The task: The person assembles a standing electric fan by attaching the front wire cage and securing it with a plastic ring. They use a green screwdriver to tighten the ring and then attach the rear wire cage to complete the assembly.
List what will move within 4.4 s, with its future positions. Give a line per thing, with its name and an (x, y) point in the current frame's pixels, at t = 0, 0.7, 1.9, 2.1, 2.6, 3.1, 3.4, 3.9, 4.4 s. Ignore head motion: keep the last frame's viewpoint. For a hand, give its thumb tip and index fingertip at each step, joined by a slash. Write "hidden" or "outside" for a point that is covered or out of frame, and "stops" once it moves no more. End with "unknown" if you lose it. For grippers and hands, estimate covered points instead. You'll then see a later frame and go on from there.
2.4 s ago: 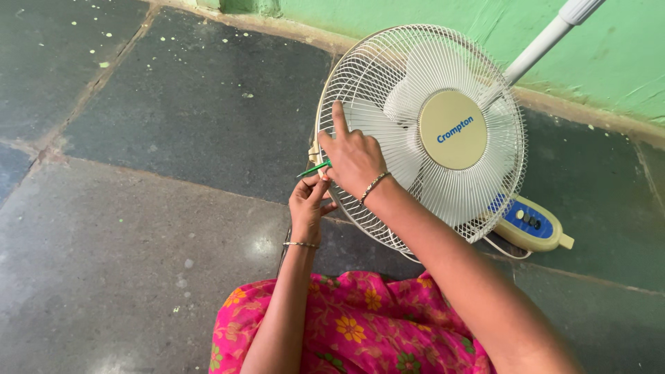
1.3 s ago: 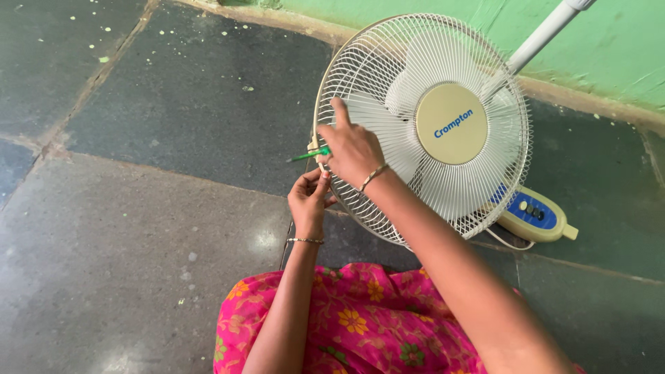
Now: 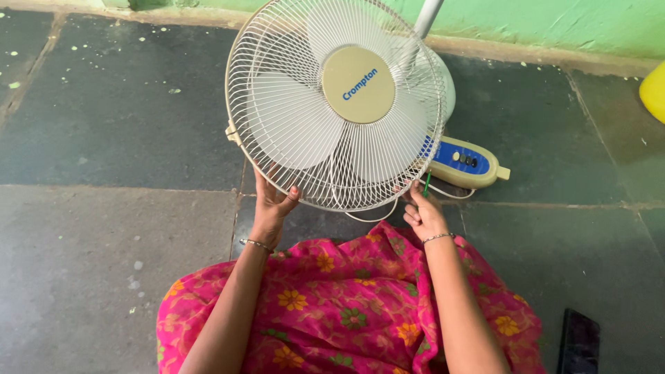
white Crompton fan head with wire cage: (341, 98) (337, 94) (332, 103) (330, 108) (327, 120) (334, 122) stops
green screwdriver: (426, 187) (426, 184) (452, 138) (451, 141) (449, 144) (454, 87) (454, 80) (446, 52) outside
left hand: (298, 190)/(258, 156) (310, 186)/(277, 175) (291, 179)/(257, 183) (285, 180)/(254, 189) (283, 176)/(243, 197) (306, 162)/(254, 147) (308, 160)/(260, 143) (320, 162)/(269, 139) (338, 169)/(298, 133)
right hand: (416, 183)/(411, 188) (410, 187)/(412, 187) (437, 139)/(438, 144) (436, 146)/(437, 146) (437, 145)/(435, 150) (442, 89)/(438, 95) (440, 85)/(437, 90) (432, 62)/(430, 69) (386, 3)/(394, 16)

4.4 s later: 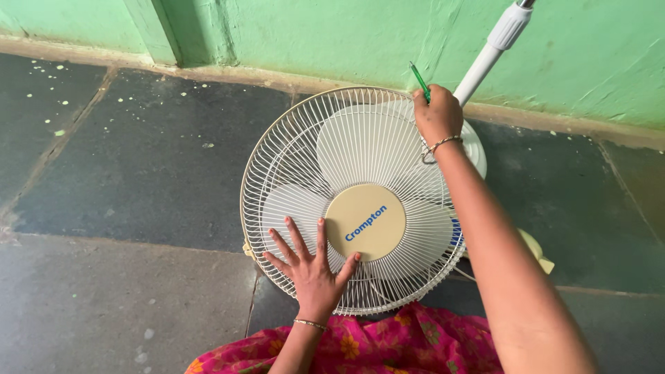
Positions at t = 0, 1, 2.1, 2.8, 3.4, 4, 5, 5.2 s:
white Crompton fan head with wire cage: (359, 206) (359, 204) (357, 205) (367, 205) (373, 200) (372, 199) (358, 207) (358, 208)
green screwdriver: (421, 82) (349, 69) (255, 145) (263, 112) (272, 113) (270, 116) (413, 168) (428, 202)
left hand: (360, 257)/(320, 219) (361, 254)/(322, 217) (360, 253)/(323, 216) (300, 214)/(256, 192) (246, 181)/(251, 182) (244, 183)/(250, 179) (268, 213)/(236, 198) (273, 222)/(237, 210)
right hand: (416, 88)/(424, 99) (346, 76)/(360, 83) (269, 133)/(273, 140) (274, 121)/(281, 116) (275, 124)/(288, 117) (278, 115)/(283, 119) (419, 142)/(419, 120) (435, 181)/(436, 154)

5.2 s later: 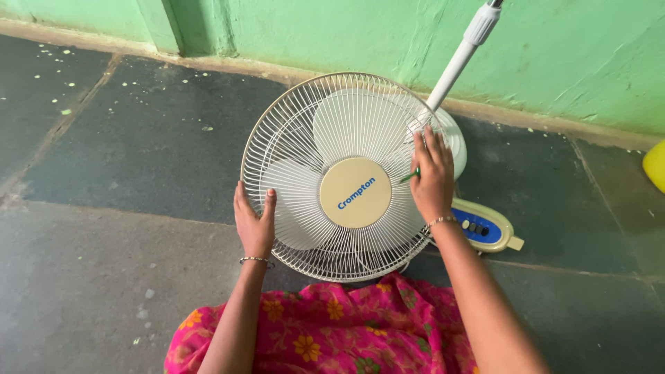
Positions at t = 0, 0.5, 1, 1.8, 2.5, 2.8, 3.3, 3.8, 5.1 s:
white Crompton fan head with wire cage: (348, 181) (348, 177) (351, 176) (368, 158) (357, 134) (357, 134) (357, 134) (350, 127) (360, 127)
green screwdriver: (410, 176) (408, 239) (415, 242) (344, 222) (284, 163) (285, 155) (285, 153) (281, 140) (289, 137)
left hand: (272, 193)/(239, 183) (255, 215)/(266, 214) (258, 226)/(259, 226) (279, 212)/(280, 200) (289, 191)/(283, 167) (291, 192)/(287, 166) (294, 197)/(290, 168) (287, 189)/(288, 162) (287, 151)/(280, 120)
right hand: (416, 157)/(417, 132) (416, 236)/(420, 200) (418, 234)/(427, 208) (337, 230)/(347, 225) (290, 185)/(291, 166) (291, 177)/(292, 157) (297, 180)/(289, 154) (291, 163)/(285, 141) (289, 148)/(295, 147)

